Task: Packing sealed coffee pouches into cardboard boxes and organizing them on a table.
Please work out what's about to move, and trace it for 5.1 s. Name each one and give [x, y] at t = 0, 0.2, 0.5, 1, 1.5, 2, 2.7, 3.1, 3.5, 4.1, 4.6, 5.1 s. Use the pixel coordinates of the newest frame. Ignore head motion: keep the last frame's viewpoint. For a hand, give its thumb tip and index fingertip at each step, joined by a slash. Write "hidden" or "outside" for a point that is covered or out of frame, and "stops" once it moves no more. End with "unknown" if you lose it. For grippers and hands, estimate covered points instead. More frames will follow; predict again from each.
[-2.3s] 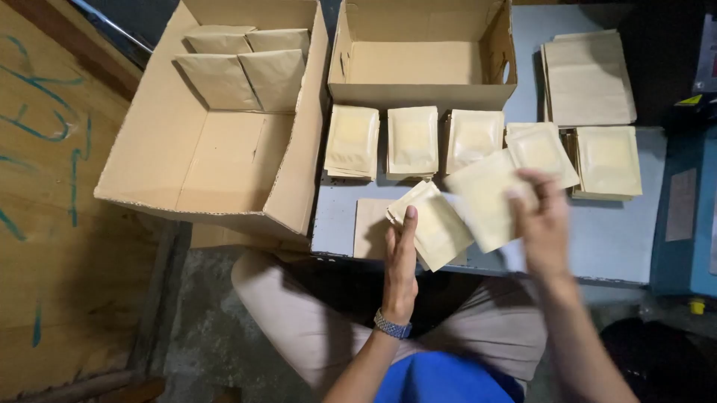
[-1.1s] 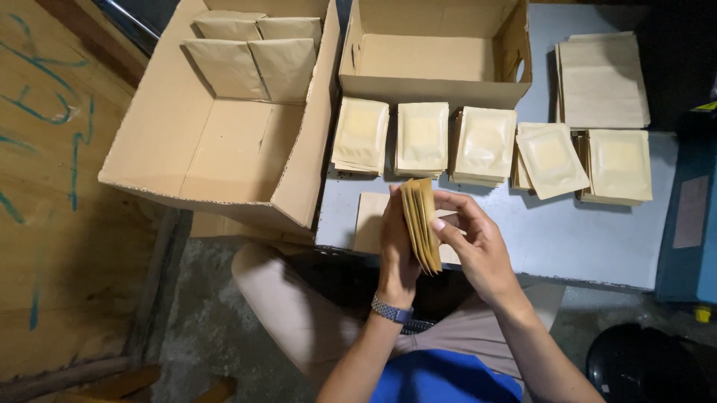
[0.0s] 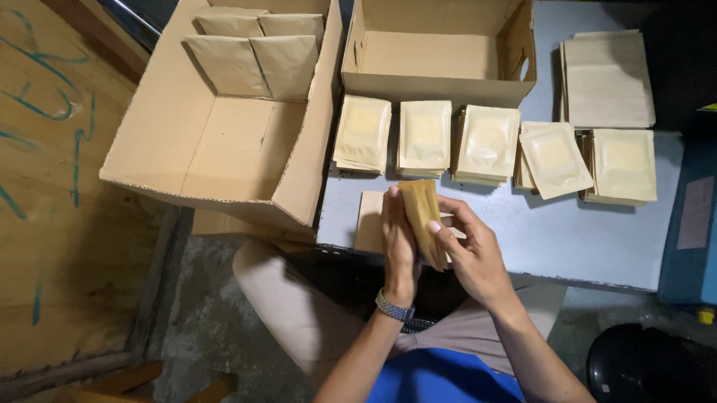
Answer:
stack of sealed coffee pouches: [426, 223] [435, 220] [508, 229] [525, 242] [530, 240] stops
brown paper bag: [376, 223] [376, 223] [412, 226] [399, 214] [448, 205] [454, 199] [441, 213] [451, 210] [456, 230] [452, 223] [425, 214] [393, 191]
left hand: [392, 191]/[411, 193] [411, 195]/[405, 192] [450, 260]/[442, 211] [389, 222]/[385, 211] [410, 213]/[364, 181] [387, 219]/[365, 188] [389, 209]/[375, 195] [382, 212]/[374, 205] [391, 209]/[382, 196] [385, 204]/[376, 198] [395, 211]/[392, 192] [357, 180]/[376, 162]
right hand: [432, 222]/[429, 198] [435, 228]/[443, 198] [519, 220]/[525, 201] [520, 230]/[528, 215] [467, 224]/[484, 213] [506, 202]/[530, 190] [485, 225]/[492, 221] [523, 217]/[506, 217] [502, 252]/[482, 229] [454, 240]/[437, 221] [448, 253]/[429, 242] [529, 237]/[573, 220]

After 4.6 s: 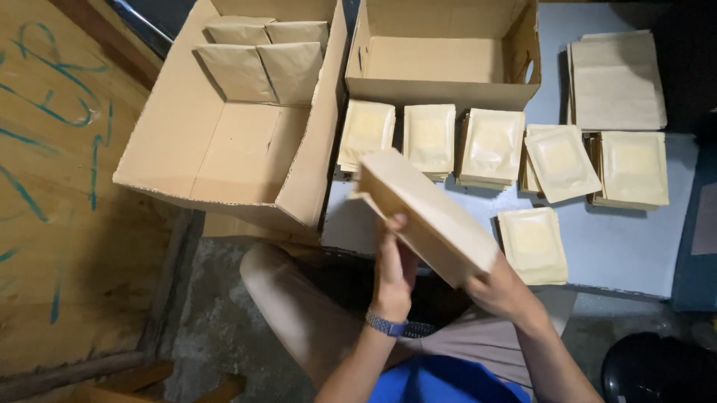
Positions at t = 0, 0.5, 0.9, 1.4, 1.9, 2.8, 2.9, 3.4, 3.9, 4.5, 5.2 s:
stack of sealed coffee pouches: [533, 245] [533, 245] [520, 239] [510, 230] [478, 270] hidden hidden hidden hidden hidden hidden
brown paper bag: [427, 217] [394, 194] [392, 197] [389, 194] [392, 206] [454, 192] [432, 210] [433, 228] [440, 242] [430, 246] [405, 202]
left hand: [396, 214]/[395, 195] [359, 183]/[378, 165] [357, 187]/[377, 168] [354, 203]/[369, 175] [360, 214]/[375, 196] [364, 210]/[383, 180] [374, 220]/[416, 188] [386, 231]/[428, 206] [376, 219]/[425, 212] [380, 229]/[432, 217] [403, 234]/[382, 217]
right hand: [449, 257]/[430, 245] [533, 241]/[579, 225] [510, 246]/[550, 225] [516, 249]/[526, 218] [486, 267]/[472, 224] [485, 246]/[489, 231] [472, 250]/[477, 255] [468, 269]/[465, 272] [456, 278]/[425, 255] [435, 247]/[445, 247] [396, 183]/[383, 165]

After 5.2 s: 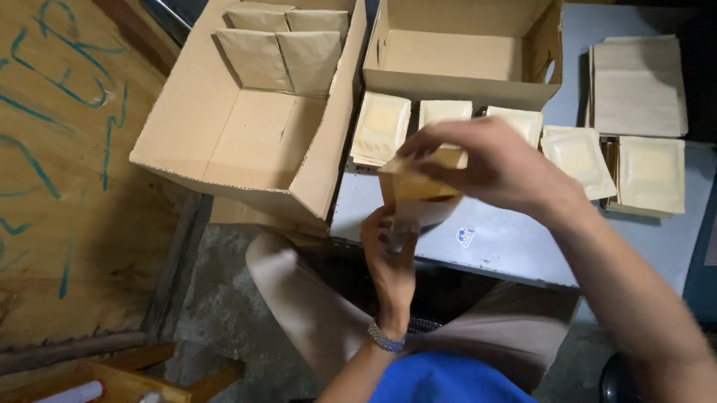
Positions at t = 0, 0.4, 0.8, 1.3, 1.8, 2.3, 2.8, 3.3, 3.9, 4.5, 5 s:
brown paper bag: [420, 194] [415, 178] [434, 199] [436, 199] [435, 200] [433, 188] [415, 186] [250, 28] [296, 91] [300, 86] [300, 86]
left hand: [414, 226]/[394, 209] [407, 212]/[388, 197] [415, 222]/[400, 211] [414, 214]/[397, 198] [398, 205]/[392, 199] [406, 215]/[403, 194] [379, 181]/[370, 173] outside [244, 64]/[257, 64] [235, 78]/[246, 38] [318, 116]/[303, 75]
right hand: [414, 173]/[403, 154] [452, 200]/[455, 172] [452, 220]/[455, 205] [454, 213]/[466, 195] [466, 203]/[474, 194] [463, 215]/[463, 194] [454, 182]/[463, 178] outside [311, 69]/[329, 59] [307, 56]/[314, 44] [547, 41]/[548, 39]

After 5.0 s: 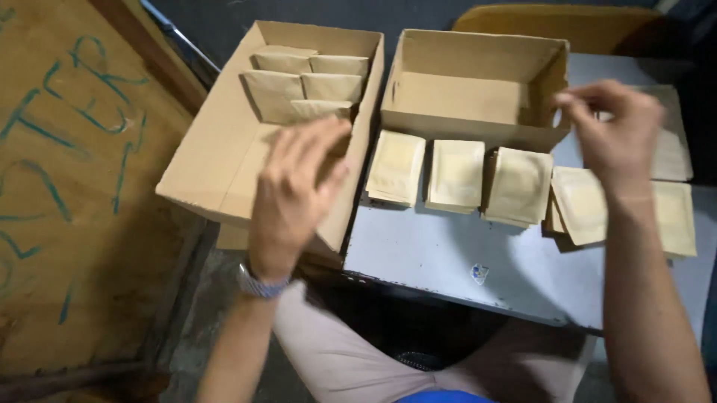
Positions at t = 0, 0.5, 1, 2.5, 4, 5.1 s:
brown paper bag: [661, 132] [639, 128] [686, 84] [453, 263] [445, 264] [445, 264]
stack of sealed coffee pouches: hidden hidden hidden [662, 202] [465, 251] [450, 245]
left hand: [352, 160]/[343, 124] [410, 254]/[411, 228] [402, 251]/[402, 232] [427, 264]/[425, 247] [445, 247]/[420, 244] [426, 226]/[447, 238]
right hand: [560, 96]/[561, 95] [593, 165]/[620, 164] [714, 129]/[705, 115] [632, 212]/[681, 207] [576, 221]/[628, 206] [533, 249]/[519, 250]

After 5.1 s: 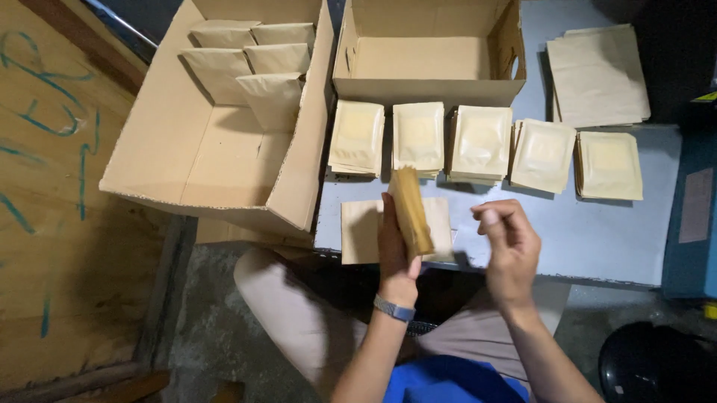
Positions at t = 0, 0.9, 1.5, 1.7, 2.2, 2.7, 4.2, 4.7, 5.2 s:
brown paper bag: [390, 231] [390, 231] [390, 231] [390, 231] [389, 227] [419, 212] [445, 204] [447, 231] [452, 237]
stack of sealed coffee pouches: [411, 213] [412, 221] [413, 221] [415, 222] [491, 228] [529, 231] stops
left hand: [384, 195]/[409, 206] [392, 194]/[414, 207] [396, 191]/[407, 196] [395, 193]/[400, 196] [465, 254]/[435, 210] [415, 233]/[418, 222] [381, 221]/[374, 216] [370, 216]/[371, 200] [378, 199]/[380, 198]
right hand: [486, 206]/[475, 209] [425, 208]/[430, 196] [421, 210]/[428, 193] [424, 210]/[431, 192] [497, 221]/[505, 205] [530, 223]/[546, 208] [493, 216]/[497, 201] [531, 240]/[511, 254] [469, 246]/[447, 213]

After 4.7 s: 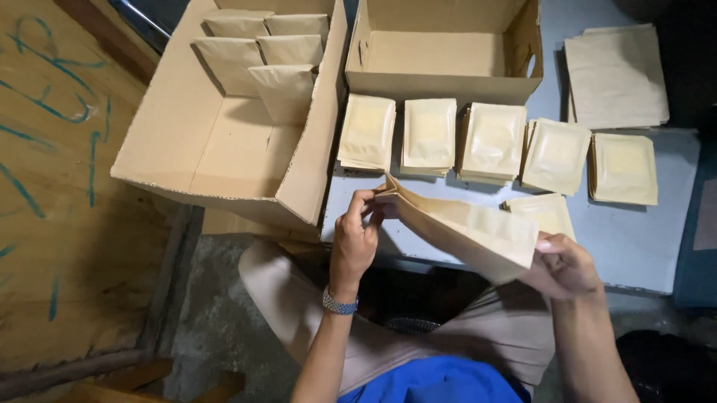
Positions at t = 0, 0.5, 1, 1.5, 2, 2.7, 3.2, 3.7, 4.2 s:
brown paper bag: [462, 229] [462, 234] [432, 220] [400, 200] [393, 200] [385, 196] [385, 205] [401, 219] [436, 213]
stack of sealed coffee pouches: [544, 222] [544, 222] [544, 222] [545, 235] [522, 230] [509, 218] [487, 254] [480, 287] hidden
left hand: [380, 213]/[382, 197] [389, 196]/[391, 194] [413, 201]/[422, 194] [362, 195]/[384, 178] [364, 196]/[390, 168] [365, 200]/[378, 169] [369, 219]/[364, 176] [387, 242]/[376, 232] [404, 232]/[409, 222]
right hand: [543, 244]/[522, 257] [479, 247]/[458, 213] [456, 270]/[444, 227] [545, 231]/[592, 210] [511, 238]/[549, 210] [519, 241]/[522, 219] [499, 258]/[481, 224] [470, 265]/[448, 246] [483, 250]/[467, 222]

